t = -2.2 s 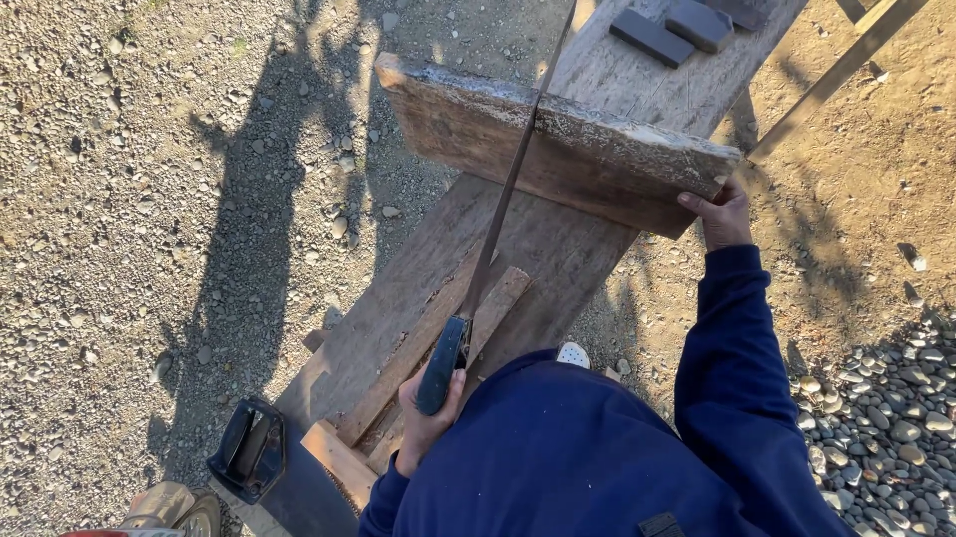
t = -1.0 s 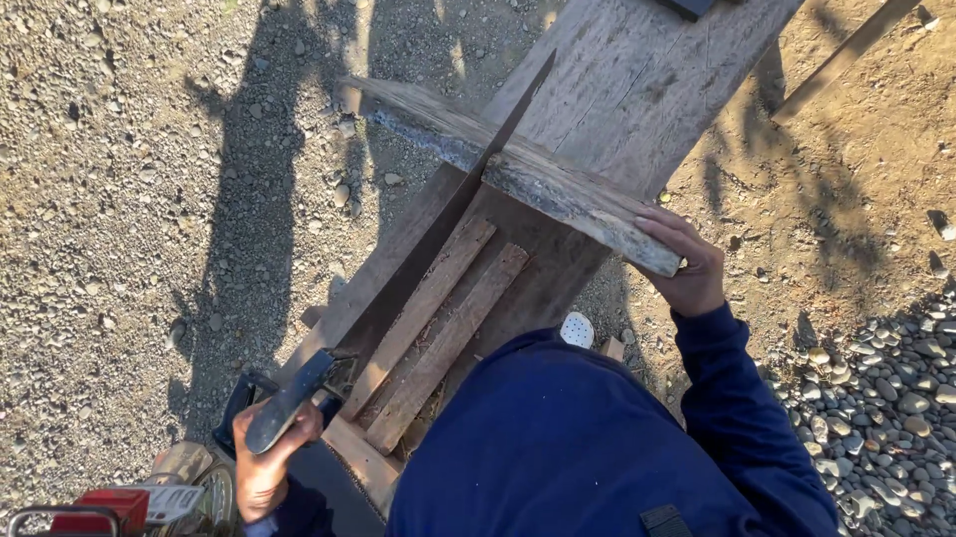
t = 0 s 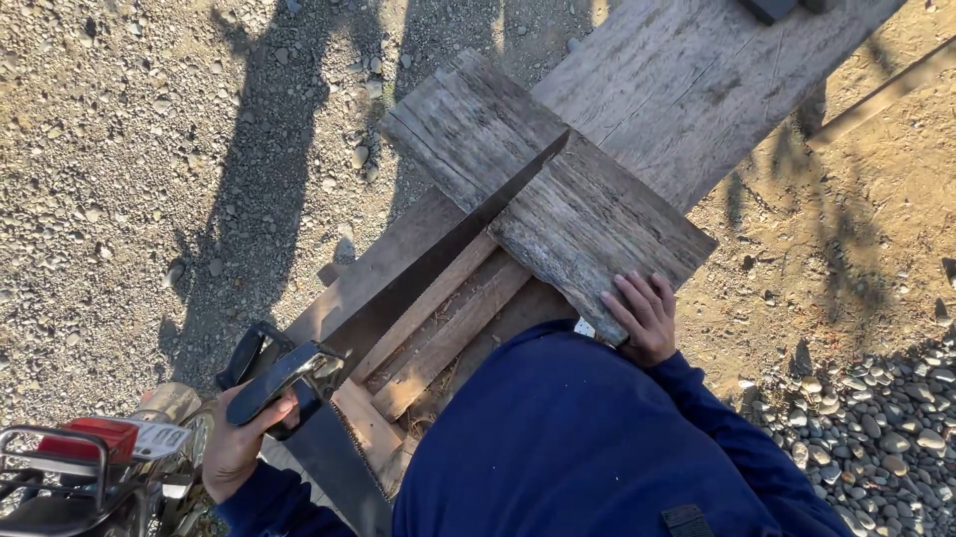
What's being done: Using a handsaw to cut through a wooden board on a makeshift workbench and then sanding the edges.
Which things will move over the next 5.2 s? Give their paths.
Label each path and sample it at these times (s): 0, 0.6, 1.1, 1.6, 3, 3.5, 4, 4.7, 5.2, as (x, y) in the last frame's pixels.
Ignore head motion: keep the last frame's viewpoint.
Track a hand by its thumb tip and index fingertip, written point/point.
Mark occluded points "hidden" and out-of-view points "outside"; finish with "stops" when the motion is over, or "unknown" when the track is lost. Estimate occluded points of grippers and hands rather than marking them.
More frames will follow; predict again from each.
handsaw with dark blue handle: (391, 298) (383, 300) (437, 218) (510, 163) (516, 175) (518, 161) (529, 141) (530, 132) (529, 159)
wide weathered wooden board: (547, 197) (544, 196) (571, 138) (616, 109) (604, 100) (600, 79) (600, 72) (616, 83) (611, 81)
left hand: (290, 404)/(291, 400) (285, 397)/(288, 395) (351, 337)/(345, 329) (438, 297)/(435, 290) (473, 324)/(460, 330) (476, 308)/(467, 314) (480, 297)/(472, 303) (475, 282)/(466, 290) (484, 303)/(473, 309)
right hand: (601, 326)/(607, 293) (600, 325)/(601, 293) (659, 249)/(690, 210) (735, 175)/(768, 151) (796, 124)/(778, 117) (802, 142)/(798, 114) (713, 149)/(739, 133) (785, 138)/(771, 149) (837, 82)/(806, 114)

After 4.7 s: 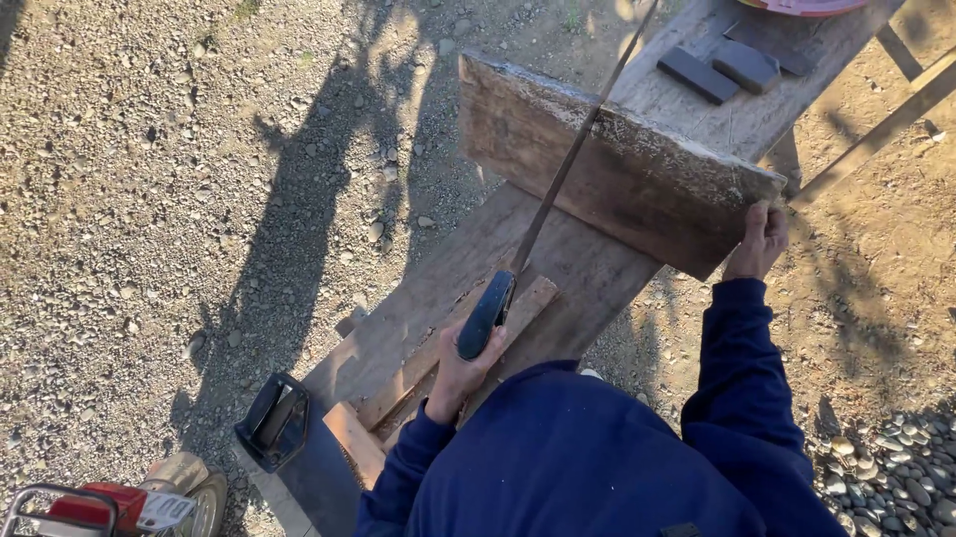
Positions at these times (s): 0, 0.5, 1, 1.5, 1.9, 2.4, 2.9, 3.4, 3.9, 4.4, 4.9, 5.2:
handsaw with dark blue handle: (547, 201) (547, 223) (544, 227) (534, 229) (556, 201) (579, 188) (562, 204) (427, 193) (459, 212) (498, 225) (454, 234) (482, 235)
wide weathered wooden board: (612, 167) (608, 166) (613, 171) (606, 171) (628, 170) (634, 179) (636, 176) (637, 192) (616, 223) (607, 226) (574, 220) (564, 218)
left hand: (504, 331)/(495, 339) (513, 350)/(503, 357) (500, 361)/(493, 362) (497, 359)/(488, 361) (504, 324)/(497, 315) (533, 298)/(524, 292) (513, 320)/(504, 297) (423, 336)/(424, 338) (457, 299)/(458, 306) (487, 295)/(485, 301) (460, 304)/(460, 312) (476, 314)/(476, 321)
right hand: (760, 202)/(751, 213) (792, 157)/(773, 183) (751, 207)/(752, 209) (761, 211)/(743, 209) (775, 220)/(754, 248) (778, 215)/(748, 253) (782, 225)/(759, 260) (771, 243)/(744, 278) (695, 316)/(658, 341) (684, 314)/(657, 339) (612, 329)/(600, 349) (640, 317)/(628, 359)

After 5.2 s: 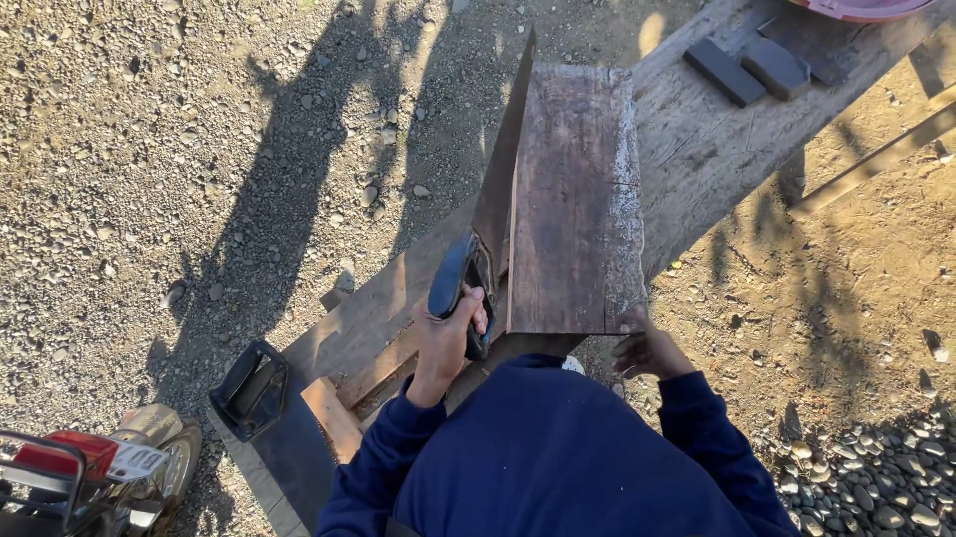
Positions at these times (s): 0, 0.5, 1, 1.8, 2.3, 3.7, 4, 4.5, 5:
handsaw with dark blue handle: (491, 209) (499, 213) (461, 229) (508, 226) (479, 214) (509, 224) (512, 226) (515, 226) (523, 209)
wide weathered wooden board: (575, 198) (584, 201) (635, 192) (688, 167) (656, 213) (639, 218) (635, 227) (621, 230) (623, 213)
left hand: (478, 291)/(476, 299) (482, 296)/(481, 304) (445, 317)/(444, 324) (486, 303)/(483, 307) (462, 294)/(461, 304) (489, 307)/(488, 312) (490, 309)/(490, 313) (494, 310)/(493, 315) (509, 287)/(505, 292)
right hand: (641, 308)/(623, 348) (630, 291)/(627, 291) (725, 247)/(722, 253) (681, 320)/(718, 272) (607, 327)/(603, 283) (700, 306)/(733, 301) (693, 304)/(693, 320) (680, 302)/(667, 315) (687, 283)/(673, 303)

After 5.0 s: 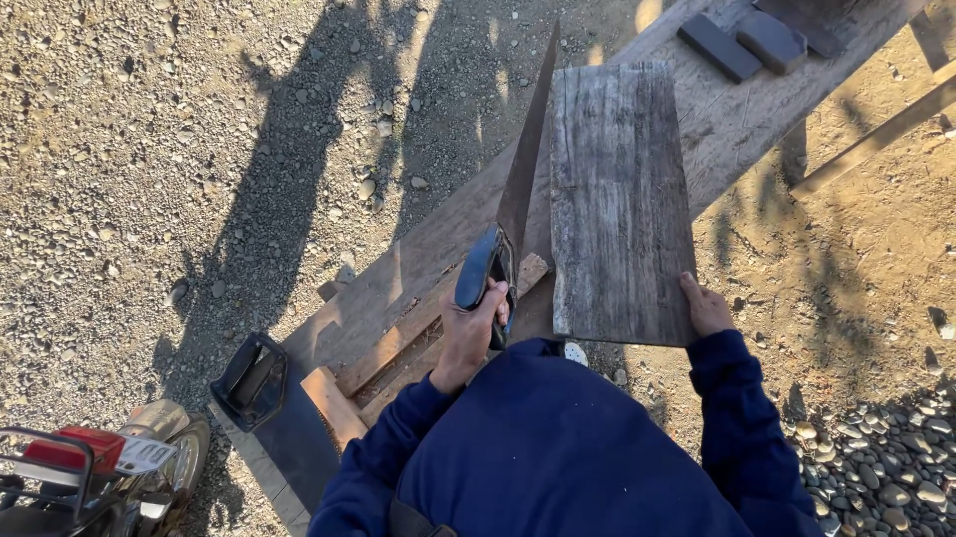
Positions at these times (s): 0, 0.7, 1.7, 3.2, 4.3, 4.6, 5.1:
handsaw with dark blue handle: (514, 206) (475, 212) (543, 164) (527, 184) (526, 181) (544, 146) (574, 72)
wide weathered wooden board: (620, 204) (573, 216) stops
left hand: (502, 285)/(498, 290) (470, 300)/(465, 306) (536, 269)/(521, 264) (512, 294)/(502, 289) (504, 297)/(475, 263) (523, 252)/(500, 215) (543, 138)/(524, 108)
right hand: (686, 274)/(673, 295) (598, 294)/(599, 302) (591, 291)/(624, 269) (590, 265)/(624, 245) (567, 275)/(608, 241) stops

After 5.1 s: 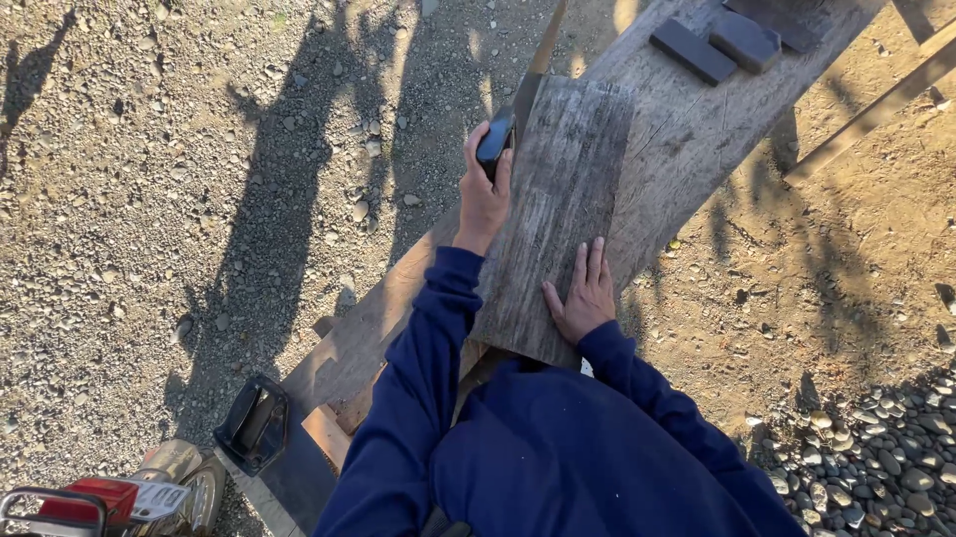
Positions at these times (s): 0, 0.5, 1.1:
handsaw with dark blue handle: (532, 82) (503, 189) (522, 172)
left hand: (507, 152)/(484, 123) (488, 315)/(463, 281) (516, 284)/(489, 243)

